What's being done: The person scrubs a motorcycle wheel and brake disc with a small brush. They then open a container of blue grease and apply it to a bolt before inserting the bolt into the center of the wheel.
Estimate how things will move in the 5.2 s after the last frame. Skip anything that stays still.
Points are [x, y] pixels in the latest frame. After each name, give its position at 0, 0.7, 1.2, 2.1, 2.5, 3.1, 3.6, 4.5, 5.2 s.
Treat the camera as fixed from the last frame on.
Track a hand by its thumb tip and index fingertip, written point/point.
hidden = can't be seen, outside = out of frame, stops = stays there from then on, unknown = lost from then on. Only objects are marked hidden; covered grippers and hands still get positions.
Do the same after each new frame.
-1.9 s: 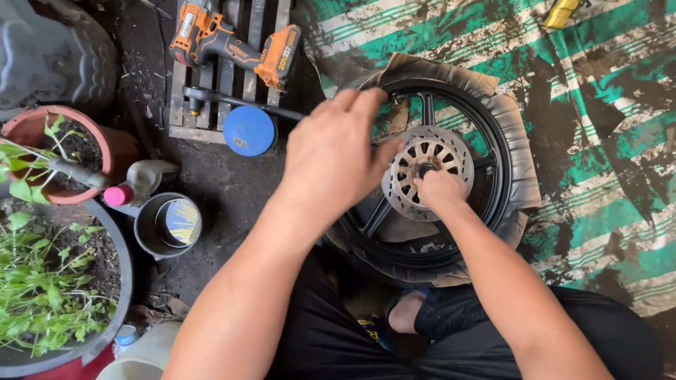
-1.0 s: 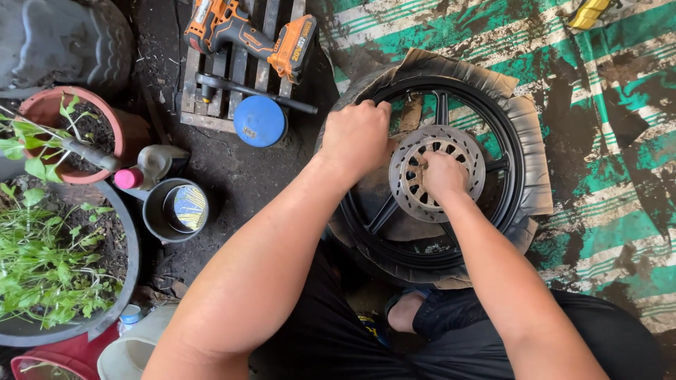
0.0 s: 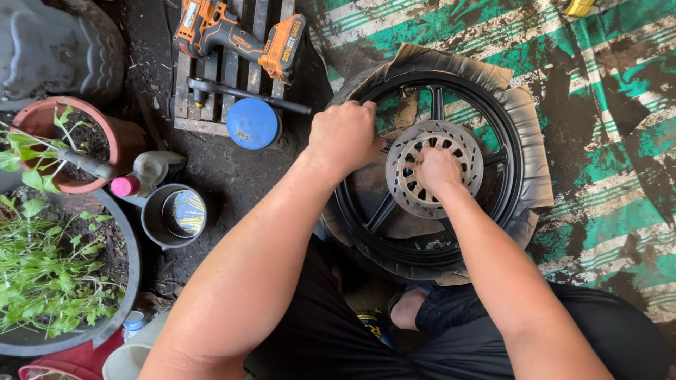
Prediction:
left hand: [371, 144]/[364, 114] [363, 141]/[362, 114] [363, 141]/[360, 114] [362, 142]/[359, 114] [363, 142]/[358, 114] [366, 146]/[358, 117] [370, 148]/[361, 120] [415, 189]/[410, 164] [412, 194]/[410, 161]
right hand: [421, 167]/[418, 161] [420, 166]/[420, 158] [427, 159]/[424, 164] [430, 178]/[443, 184] [426, 181]/[440, 171] [430, 181]/[442, 174] [447, 178]/[459, 175] [528, 179]/[532, 178] [522, 176]/[528, 176]

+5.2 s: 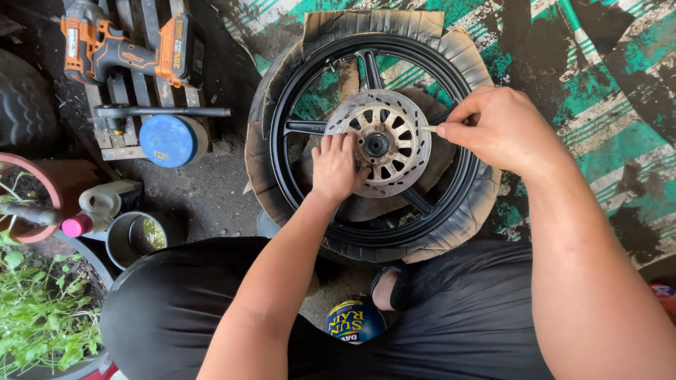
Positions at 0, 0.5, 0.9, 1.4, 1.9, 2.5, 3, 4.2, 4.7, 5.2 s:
blue grease tub lid: [167, 141] [167, 141] [167, 141] [167, 141] [167, 141] [167, 141] [167, 141] [167, 141] [160, 128] [306, 248]
small tub of blue grease: [181, 141] [181, 141] [181, 141] [181, 141] [181, 141] [181, 141] [181, 141] [181, 141] [174, 131] [302, 243]
steel bolt: [432, 129] [421, 137] [405, 143] [386, 143] [366, 144] [368, 151] [381, 153] hidden hidden hidden
steel bolt: hidden hidden hidden [333, 165] [317, 147] [297, 118] [308, 120] [320, 108] [126, 18] [246, 35]
left hand: [363, 168]/[351, 134] [340, 173]/[329, 134] [361, 136]/[350, 124] [330, 182]/[343, 155] [308, 142]/[330, 123] [303, 125]/[303, 103] [298, 123]/[300, 94] [307, 119]/[308, 105] [122, 53]/[126, 32] [230, 62]/[237, 48]
right hand: [444, 131]/[456, 128] [439, 136]/[440, 133] [414, 143]/[418, 142] [363, 156]/[362, 162] [383, 146]/[371, 132] [378, 138]/[367, 128] [378, 136]/[361, 133] [277, 172]/[291, 134] [187, 153]/[180, 91] [324, 273]/[339, 192]

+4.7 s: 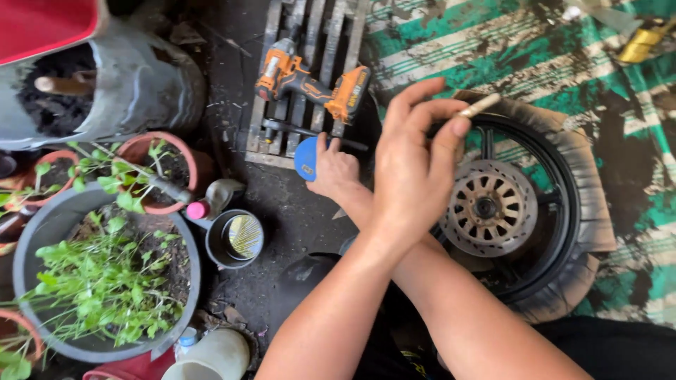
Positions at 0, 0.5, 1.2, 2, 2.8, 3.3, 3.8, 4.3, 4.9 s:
blue grease tub lid: [309, 159] [479, 307] [515, 368] outside [498, 258] [482, 242] [500, 237] [492, 193] [499, 208]
small tub of blue grease: [314, 164] [462, 299] [503, 355] [508, 375] [494, 262] [480, 247] [499, 259] stops
steel bolt: [478, 107] [544, 134] [597, 183] [593, 190] [493, 189] [478, 187] [485, 189] [487, 196] [499, 195]
left hand: [463, 127]/[461, 112] [523, 149]/[521, 139] [587, 193]/[578, 187] [577, 195]/[566, 194] [487, 191]/[479, 188] [469, 190]/[461, 190] [475, 191]/[468, 191] [475, 195]/[473, 190] [488, 197]/[487, 184]
right hand: [313, 184]/[329, 133] [465, 332]/[500, 260] outside/[522, 312] outside/[481, 325] [487, 269]/[498, 218] [461, 256]/[489, 216] [471, 237]/[503, 211] [469, 200]/[503, 177] [516, 251]/[503, 231]

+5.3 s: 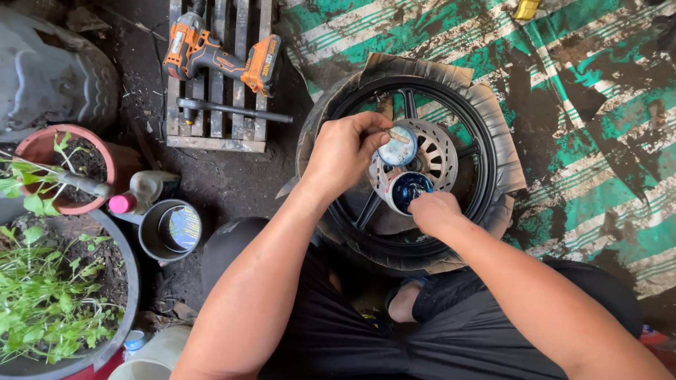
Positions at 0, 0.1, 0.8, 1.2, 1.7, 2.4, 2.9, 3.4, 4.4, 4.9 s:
steel bolt: hidden hidden hidden [478, 190] [464, 190] [472, 186] [462, 187] [464, 186] [460, 180] [454, 181]
steel bolt: [396, 135] [396, 137] [397, 145] [416, 166] [416, 169] [407, 158] [411, 166] [406, 156] [404, 157] [399, 152]
left hand: [386, 135]/[388, 125] [386, 136]/[388, 126] [389, 143]/[390, 133] [405, 163]/[411, 151] [406, 169]/[409, 154] [397, 157]/[398, 144] [399, 162]/[404, 149] [393, 155]/[396, 141] [391, 155]/[390, 147] [390, 150]/[387, 141]
right hand: [424, 216]/[417, 211] [425, 216]/[420, 212] [434, 198]/[419, 183] [466, 215]/[430, 158] [449, 217]/[418, 161] [455, 212]/[428, 165] [449, 213]/[419, 159] [450, 211]/[420, 158] [441, 203]/[417, 153] [436, 204]/[413, 152]

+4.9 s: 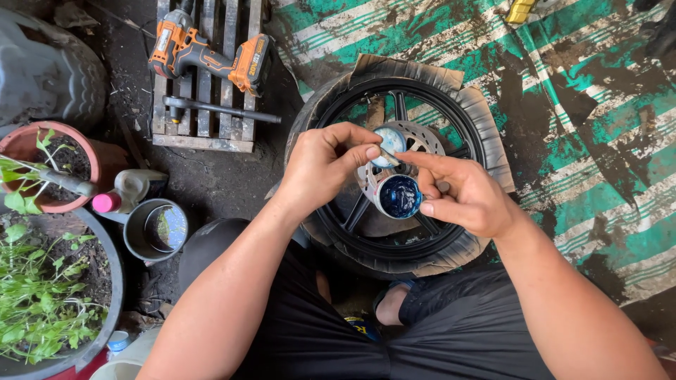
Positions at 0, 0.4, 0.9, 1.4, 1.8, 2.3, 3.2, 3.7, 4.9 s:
steel bolt: [388, 157] [386, 160] [384, 163] [381, 164] [376, 162] [372, 156] [388, 152] [386, 145] [378, 140]
left hand: [378, 154]/[375, 145] [378, 150]/[372, 155] [375, 148]/[368, 160] [373, 145]/[364, 163] [374, 144]/[363, 165] [373, 144]/[360, 164] [377, 152]/[377, 140] [372, 142]/[374, 135] [367, 139]/[365, 132]
right hand: [424, 210]/[402, 157] [416, 210]/[395, 158] [408, 204]/[387, 156] [409, 200]/[383, 156] [402, 202]/[377, 156] [395, 193]/[370, 159] [433, 187]/[411, 147] [435, 209]/[402, 141] [409, 218]/[413, 221]

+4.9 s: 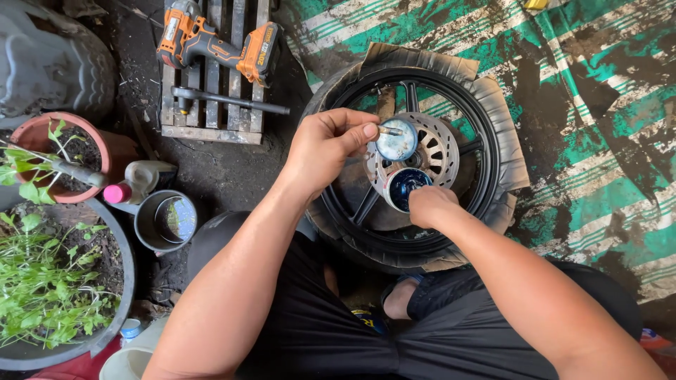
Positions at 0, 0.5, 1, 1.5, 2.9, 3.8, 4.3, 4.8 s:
left hand: [378, 129]/[376, 122] [372, 124]/[371, 118] [375, 125]/[379, 122] [377, 126]/[379, 122] [377, 128]/[376, 119] [382, 141]/[377, 122] [385, 141]/[388, 127] [380, 138]/[380, 123]
right hand: [419, 211]/[423, 214] [418, 182]/[400, 168] [466, 186]/[416, 126] [457, 187]/[409, 123] [421, 196]/[408, 123] [430, 193]/[408, 120] [455, 186]/[408, 124] [456, 187]/[407, 125]

